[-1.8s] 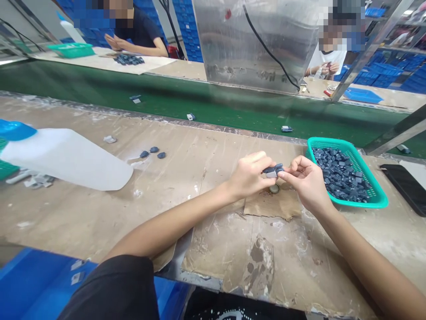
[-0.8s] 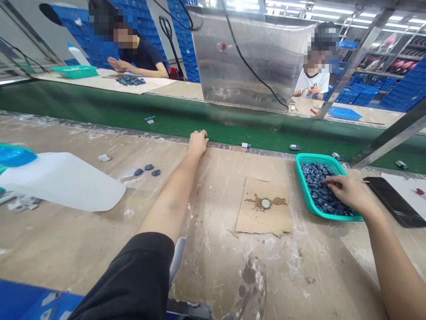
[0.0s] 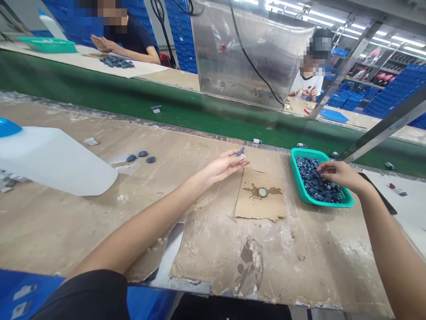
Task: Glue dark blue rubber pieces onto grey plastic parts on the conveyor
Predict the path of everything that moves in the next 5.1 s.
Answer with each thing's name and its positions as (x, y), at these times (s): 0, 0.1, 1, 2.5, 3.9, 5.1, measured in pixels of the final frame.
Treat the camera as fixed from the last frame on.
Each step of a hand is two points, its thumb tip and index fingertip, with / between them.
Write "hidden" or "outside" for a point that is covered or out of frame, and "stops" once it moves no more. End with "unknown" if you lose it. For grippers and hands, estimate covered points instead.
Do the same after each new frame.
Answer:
grey plastic part: (240, 152) (246, 161) (248, 171) (262, 191) (257, 140) (257, 140)
grey plastic part: (156, 108) (156, 108) (156, 108) (156, 108) (241, 144) (265, 163)
dark blue rubber piece: hidden (315, 171) (260, 192) (272, 192) hidden hidden
dark blue rubber piece: hidden hidden hidden hidden (293, 168) (275, 165)
left hand: (242, 159)/(243, 153) (246, 161)/(246, 158) (256, 179)/(260, 170) (265, 193)/(269, 190) (241, 144)/(241, 139) (263, 170)/(268, 160)
right hand: (319, 176)/(315, 174) (314, 175)/(310, 169) (266, 192)/(261, 194) (274, 195)/(266, 180) (293, 172)/(288, 169) (277, 165)/(286, 161)

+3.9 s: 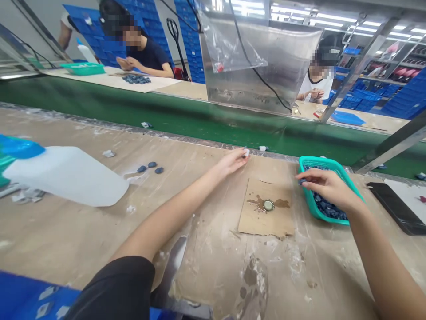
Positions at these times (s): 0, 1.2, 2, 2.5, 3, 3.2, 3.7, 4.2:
grey plastic part: (246, 153) (270, 176) (273, 175) (245, 139) stops
grey plastic part: (146, 125) (146, 125) (146, 125) (146, 125) (197, 134) (213, 137) (257, 165) (244, 171)
dark blue rubber piece: (302, 180) (281, 178) (278, 174) hidden hidden hidden hidden hidden
dark blue rubber piece: hidden hidden hidden hidden hidden hidden (314, 175) (267, 209)
left hand: (246, 153)/(246, 148) (268, 183)/(273, 173) (272, 178)/(276, 170) (225, 137)/(224, 130) (209, 128)/(208, 131) (213, 137)/(217, 139) (260, 168)/(262, 163) (256, 177)/(257, 167)
right hand: (301, 185)/(296, 181) (282, 179)/(293, 173) (278, 176)/(286, 177) (319, 189)/(315, 184) (322, 189)/(313, 183) (319, 186)/(314, 183) (315, 176)/(313, 172) (268, 205)/(265, 210)

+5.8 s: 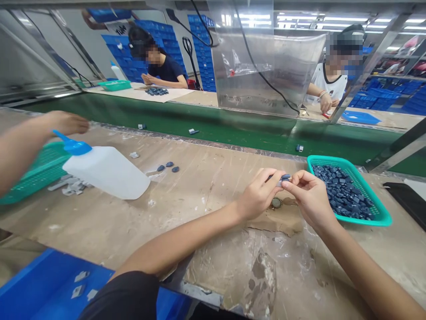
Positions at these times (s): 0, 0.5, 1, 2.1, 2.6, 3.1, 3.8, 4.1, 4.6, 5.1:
grey plastic part: (282, 180) (243, 147) (293, 151) (293, 151) (293, 151) (293, 151) (293, 151) (293, 151) (293, 151) hidden
grey plastic part: (193, 132) (193, 132) hidden (258, 172) (265, 175) (262, 179) (271, 164) (249, 144) (267, 139) (267, 139)
grey plastic part: (142, 126) (142, 126) (142, 126) (142, 126) (142, 126) (142, 126) (142, 126) (142, 126) (190, 136) (254, 148)
dark blue rubber piece: hidden hidden hidden (276, 200) (286, 178) (278, 182) (281, 169) hidden hidden hidden
left hand: (282, 186)/(288, 174) (248, 151)/(250, 147) (211, 136)/(213, 131) (270, 179)/(272, 168) (273, 187)/(274, 180) (274, 189)/(275, 182) (274, 172)/(278, 166) (251, 146)/(251, 134) (211, 138)/(210, 136) (250, 152)/(252, 146)
right hand: (282, 183)/(295, 186) (329, 174)/(322, 171) unknown

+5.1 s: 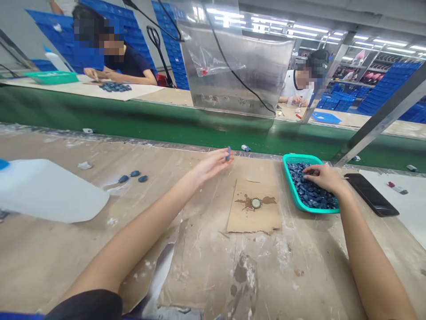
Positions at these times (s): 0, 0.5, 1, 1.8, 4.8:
grey plastic part: (228, 154) (231, 179) (237, 184) (241, 189) (286, 153)
dark blue rubber piece: hidden (254, 202) (259, 188) (254, 184) hidden
left hand: (227, 156)/(228, 150) (238, 176)/(244, 174) (248, 186)/(251, 177) (252, 191)/(254, 184) unknown
right hand: (303, 176)/(303, 174) (265, 202)/(262, 205) (260, 194)/(268, 191) (255, 189)/(269, 194) (307, 168)/(305, 163)

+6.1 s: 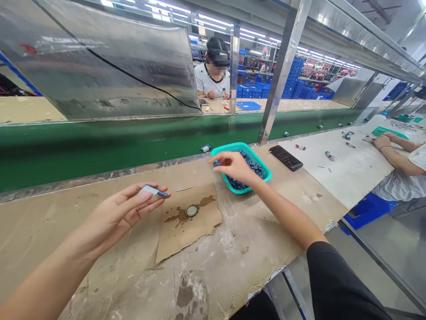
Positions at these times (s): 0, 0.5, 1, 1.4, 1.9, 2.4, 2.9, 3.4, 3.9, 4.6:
grey plastic part: (153, 191) (84, 217) (91, 211) (106, 216) (113, 218) (128, 168) (168, 153) stops
grey plastic part: hidden outside outside outside outside outside outside (58, 174) (45, 233) (104, 230)
dark blue rubber piece: (216, 164) (203, 178) (187, 213) (179, 187) (170, 200) (159, 165) hidden hidden hidden hidden
dark blue rubber piece: hidden hidden hidden hidden hidden hidden hidden (214, 173) (191, 214) (178, 198)
left hand: (157, 190)/(160, 185) (143, 186)/(145, 192) (153, 196)/(159, 188) (166, 205)/(176, 203) (169, 207)/(178, 210) (162, 172)/(166, 170) (80, 175)/(81, 169) (84, 162)/(96, 160) (156, 196)/(156, 182) (172, 211)/(173, 195)
right hand: (215, 168)/(212, 163) (202, 182)/(199, 180) (194, 211)/(190, 211) (177, 192)/(191, 180) (170, 205)/(188, 196) (213, 169)/(208, 163) (236, 164)/(236, 165) (212, 174)/(213, 169) (196, 210)/(191, 215) (172, 199)/(186, 182)

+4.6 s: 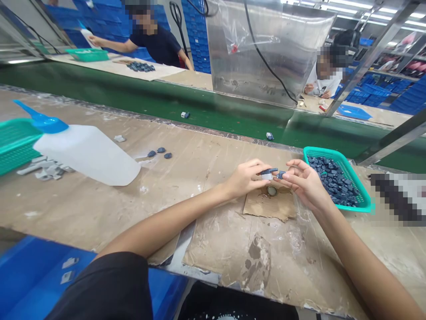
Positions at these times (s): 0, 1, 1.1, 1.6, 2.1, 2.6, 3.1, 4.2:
grey plastic part: (268, 173) (264, 149) (251, 137) (248, 125) stops
grey plastic part: (185, 115) (185, 115) (185, 115) (220, 125) (248, 133) (257, 153) (266, 167) (289, 161)
dark blue rubber piece: (282, 175) (267, 150) (254, 138) hidden hidden hidden hidden hidden
dark blue rubber piece: hidden hidden hidden hidden hidden (271, 190) (284, 168) (289, 166)
left hand: (269, 181)/(273, 169) (261, 153)/(266, 148) (251, 142)/(252, 138) (217, 123)/(217, 121) (246, 141)/(248, 135) (261, 159)/(264, 152) (271, 174)/(276, 165) (280, 169)/(286, 160)
right hand: (283, 174)/(289, 165) (313, 168)/(308, 162) (331, 172)/(321, 167) (328, 166)/(321, 165) (328, 160)/(327, 159) (279, 190)/(273, 192) (284, 174)/(297, 171) (294, 167)/(290, 155)

